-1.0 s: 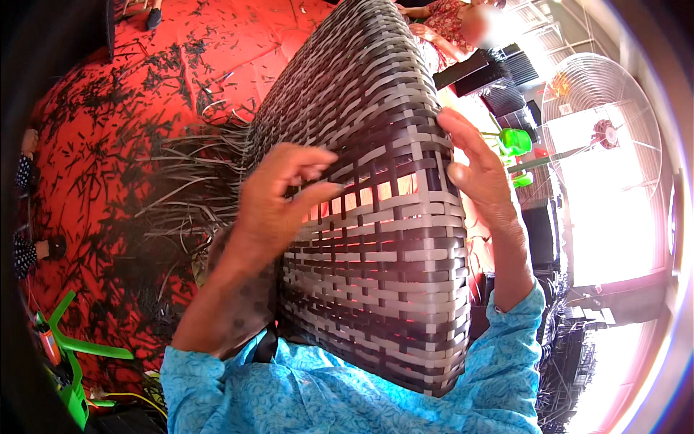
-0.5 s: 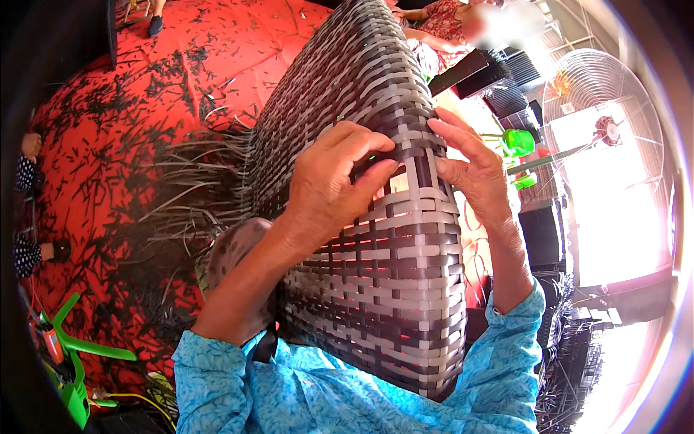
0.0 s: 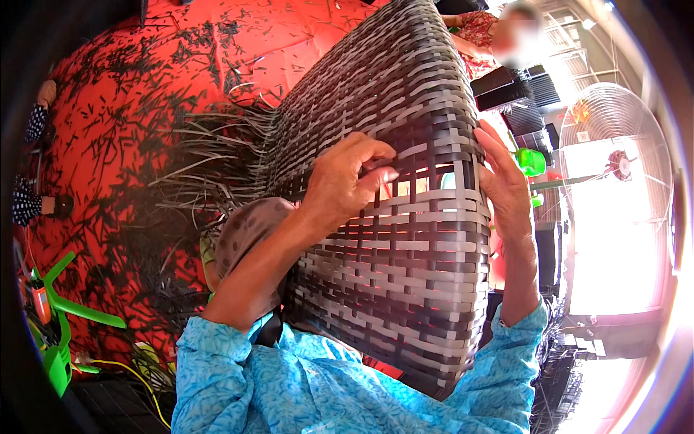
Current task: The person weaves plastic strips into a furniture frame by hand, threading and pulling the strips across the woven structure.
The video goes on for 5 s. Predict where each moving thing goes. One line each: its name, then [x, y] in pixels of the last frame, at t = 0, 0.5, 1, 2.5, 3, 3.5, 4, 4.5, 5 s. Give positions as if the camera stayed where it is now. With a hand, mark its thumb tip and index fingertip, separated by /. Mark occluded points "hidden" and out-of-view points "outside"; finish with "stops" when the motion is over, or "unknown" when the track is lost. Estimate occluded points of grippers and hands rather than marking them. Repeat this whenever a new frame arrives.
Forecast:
woven rattan furniture frame: [385, 201] [379, 199] [374, 202] [378, 203] [374, 199] [376, 200] [414, 203] [380, 179] [325, 181]
long light gray plastic strip: hidden hidden hidden hidden hidden hidden hidden [385, 195] [330, 169]
left hand: [394, 173]/[389, 151] [360, 185]/[360, 160] [317, 195]/[323, 171] [294, 207]/[297, 205] [305, 201]/[305, 188] [299, 206]/[301, 204] [472, 147]/[478, 135] [412, 83]/[402, 82] [357, 36]/[331, 45]
right hand: [475, 168]/[476, 129] [479, 167]/[480, 129] [484, 159]/[482, 124] [490, 158]/[485, 126] [500, 158]/[498, 129] [486, 162]/[483, 133] [466, 145]/[458, 110] [401, 200]/[382, 183] [350, 139]/[352, 119]

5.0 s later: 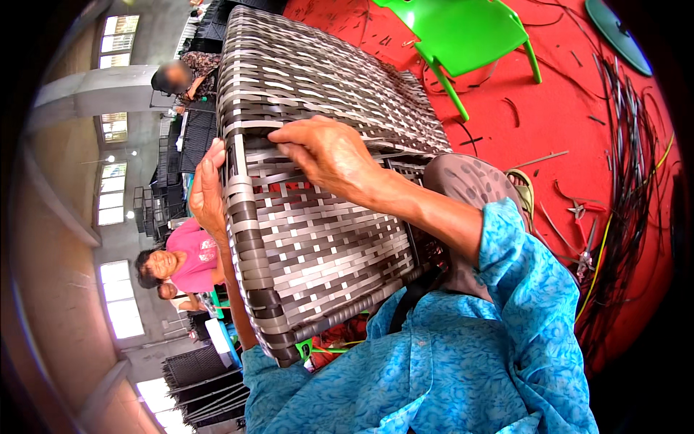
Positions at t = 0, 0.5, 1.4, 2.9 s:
woven rattan furniture frame: [320, 174] [323, 181] [312, 175] [303, 151]
long light gray plastic strip: [298, 174] [270, 170] [270, 151] [378, 194]
left hand: [205, 158]/[225, 147] [198, 179]/[217, 161] [201, 182]/[224, 173] [213, 161]/[220, 174]
right hand: [287, 150]/[280, 138] [275, 163]/[277, 164] [269, 144]/[292, 151] [576, 180]/[576, 176]

